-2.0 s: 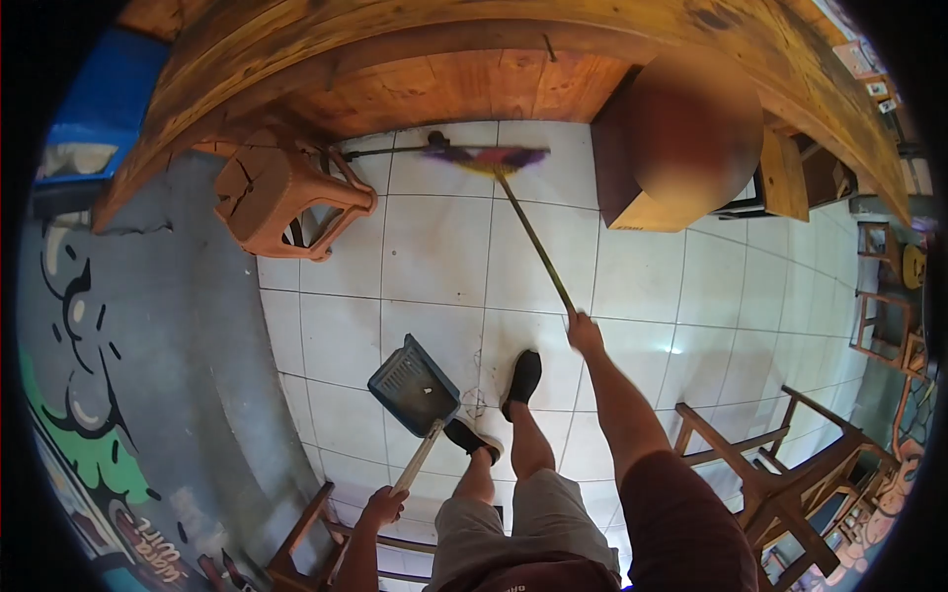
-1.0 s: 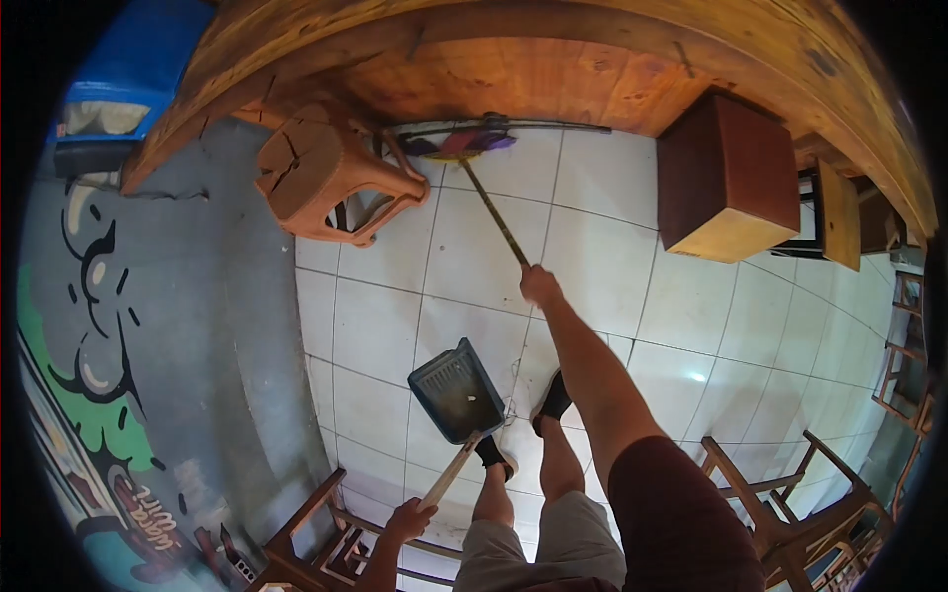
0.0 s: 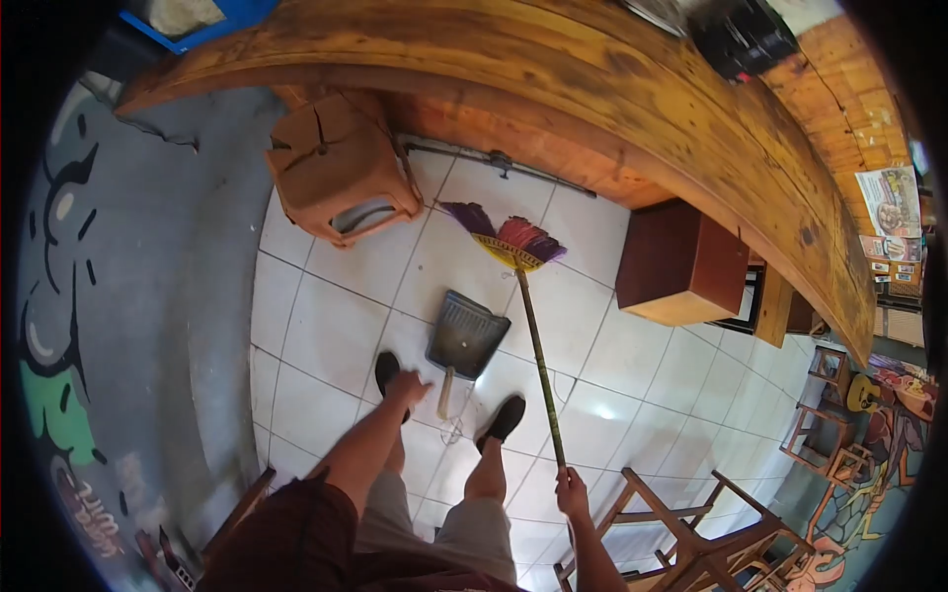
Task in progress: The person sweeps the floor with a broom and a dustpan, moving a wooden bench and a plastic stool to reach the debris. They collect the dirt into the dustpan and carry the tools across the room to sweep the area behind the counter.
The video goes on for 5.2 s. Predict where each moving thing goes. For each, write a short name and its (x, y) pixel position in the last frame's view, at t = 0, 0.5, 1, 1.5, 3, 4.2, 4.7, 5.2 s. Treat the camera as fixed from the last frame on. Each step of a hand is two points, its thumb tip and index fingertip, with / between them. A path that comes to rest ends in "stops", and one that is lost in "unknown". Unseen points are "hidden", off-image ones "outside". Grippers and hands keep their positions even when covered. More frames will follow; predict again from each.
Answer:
broom with multicolored bristles: (530, 314) (497, 304) (471, 306) (390, 278) (375, 247) (524, 283) (521, 257) (556, 332)
cracked orange plastic stool: (341, 170) (332, 174) (301, 228) (286, 276) (280, 322) (288, 195) (280, 158) (280, 158)
left hand: (427, 381)/(414, 365) (311, 219)/(317, 181) (279, 279)/(269, 231) (257, 338)/(259, 293) (241, 378)/(251, 342) (236, 230)/(250, 192) (429, 388)/(409, 393) (449, 408)/(437, 402)
right hand: (563, 469)/(560, 480) (502, 472)/(495, 488) (494, 471)/(489, 485) (460, 430)/(464, 450) (451, 323)/(464, 323) (565, 421)/(566, 437) (520, 345)/(526, 359) (583, 446)/(579, 455)

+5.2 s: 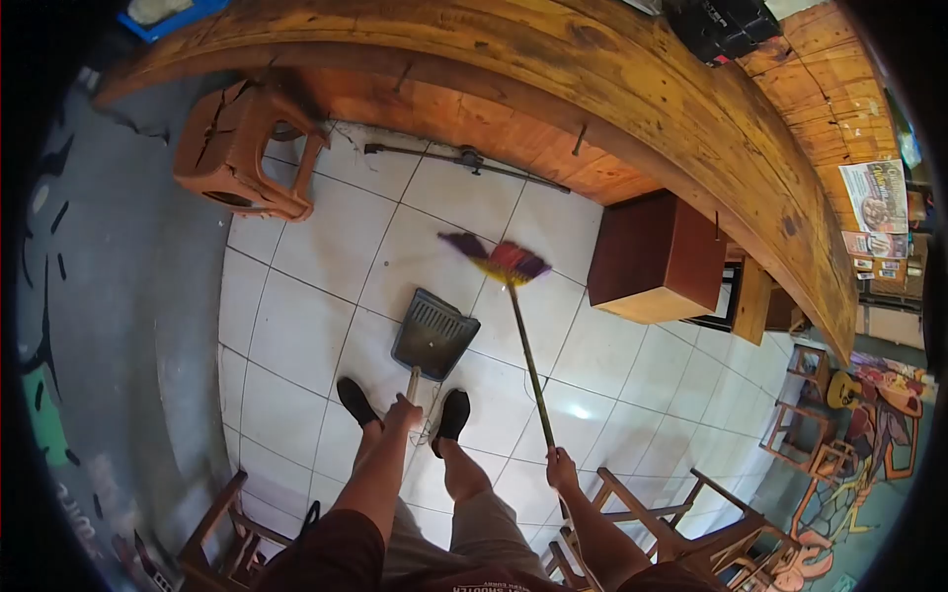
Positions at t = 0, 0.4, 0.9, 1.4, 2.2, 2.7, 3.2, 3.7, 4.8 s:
broom with multicolored bristles: (523, 329) (511, 300) (469, 391) (404, 280) (549, 309) (535, 482) (598, 291) (514, 480) (399, 467)
gray long-handled dustpan: (432, 339) (419, 353) (405, 375) (363, 445) (393, 448) (419, 470) (414, 465) (413, 478) (373, 506)
left hand: (414, 408)/(401, 402) (396, 416)/(390, 413) (383, 442)/(375, 435) (350, 517)/(349, 513) (375, 529)/(376, 526) (402, 537)/(401, 537) (397, 547)/(395, 542) (409, 558)/(406, 551) (397, 579)/(390, 573)
right hand: (553, 447)/(550, 456) (534, 392)/(536, 403) (566, 489)/(569, 491) (478, 370)/(479, 357) (564, 399)/(568, 386) (581, 570)/(581, 563) (611, 362)/(608, 350) (582, 566)/(584, 550) (538, 529)/(545, 525)

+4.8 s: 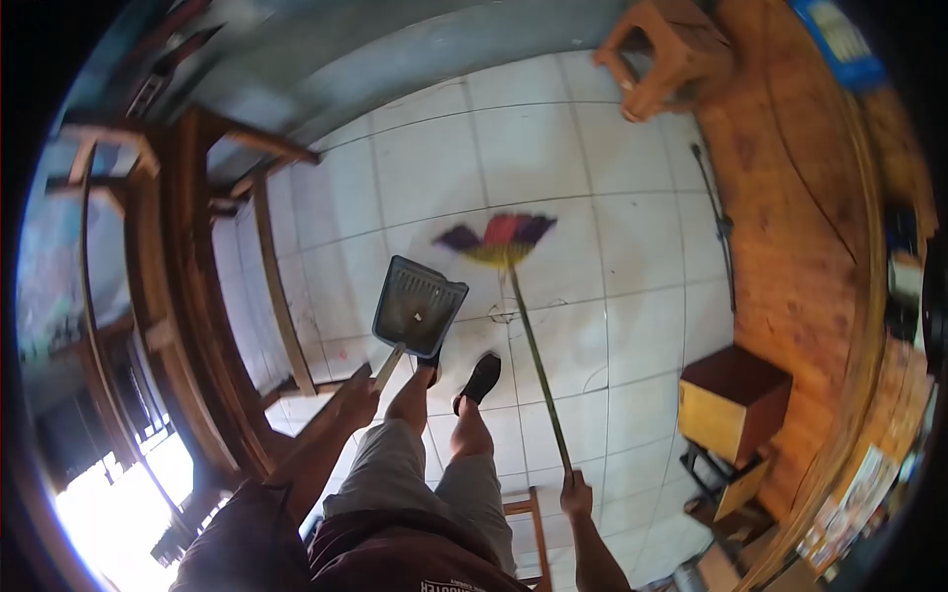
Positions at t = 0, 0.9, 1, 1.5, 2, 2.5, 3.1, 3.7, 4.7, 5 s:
broom with multicolored bristles: (523, 311) (444, 305) (432, 312) (293, 320) (421, 316) (280, 280) (410, 317) (374, 290) (565, 269) (632, 344)
gray long-handled dustpan: (415, 312) (379, 416) (388, 414) (379, 400) (387, 410) (396, 402) (400, 400) (379, 391) (417, 395) (431, 396)
left hand: (377, 392)/(373, 379) (377, 488)/(379, 481) (379, 491)/(380, 482) (366, 480)/(369, 475) (376, 488)/(377, 479) (381, 477)/(384, 470) (383, 482)/(384, 473) (366, 468)/(368, 459) (367, 457)/(368, 447) (367, 442)/(365, 434)
right hand: (569, 473)/(571, 476) (551, 403)/(564, 405) (544, 413)/(558, 414) (349, 331)/(361, 329) (547, 342)/(557, 332) (335, 295)/(339, 291) (534, 380)/(544, 371) (481, 351)/(490, 336) (596, 374)/(599, 368) (601, 425)/(598, 430)

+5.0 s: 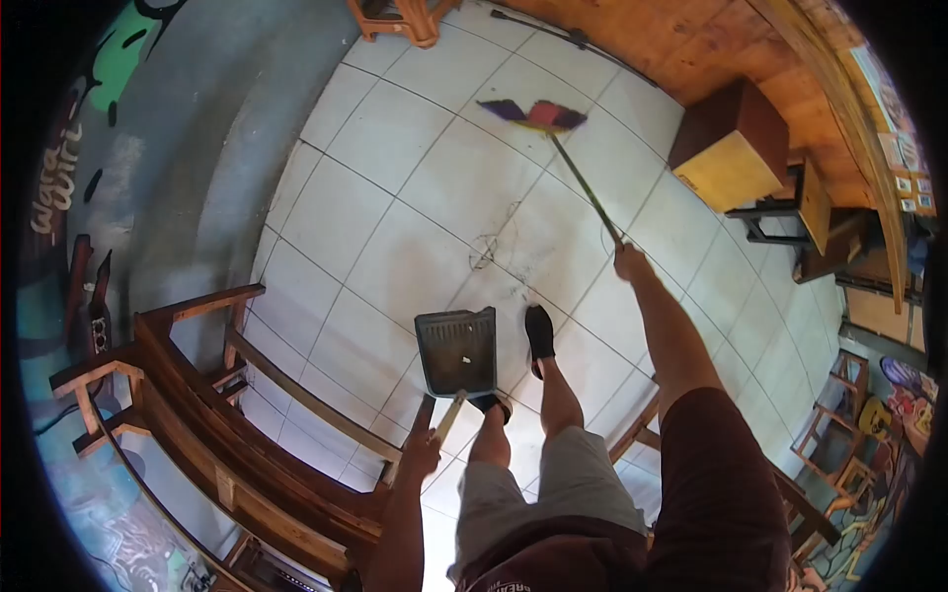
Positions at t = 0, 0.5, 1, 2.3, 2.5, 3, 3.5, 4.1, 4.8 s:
broom with multicolored bristles: (569, 163) (546, 329) (406, 228) (460, 367) (584, 408) (690, 299) (668, 328) (718, 379) (763, 388)
gray long-handled dustpan: (458, 357) (454, 385) (479, 410) (451, 470) (470, 460) (519, 443) (564, 430) (598, 421) (697, 335)
left hand: (436, 440)/(434, 437) (436, 456)/(431, 447) (473, 500)/(470, 493) (463, 537)/(461, 526) (465, 527)/(464, 521) (486, 518)/(482, 508) (505, 507)/(511, 490) (545, 480)/(533, 474) (661, 361)/(645, 360)
right hand: (620, 249)/(626, 258) (619, 469)/(625, 465) (491, 275)/(498, 272) (592, 422)/(595, 413) (680, 476)/(689, 479) (675, 409)/(671, 411) (630, 438)/(630, 431) (659, 463)/(647, 467) (722, 391)/(714, 395)

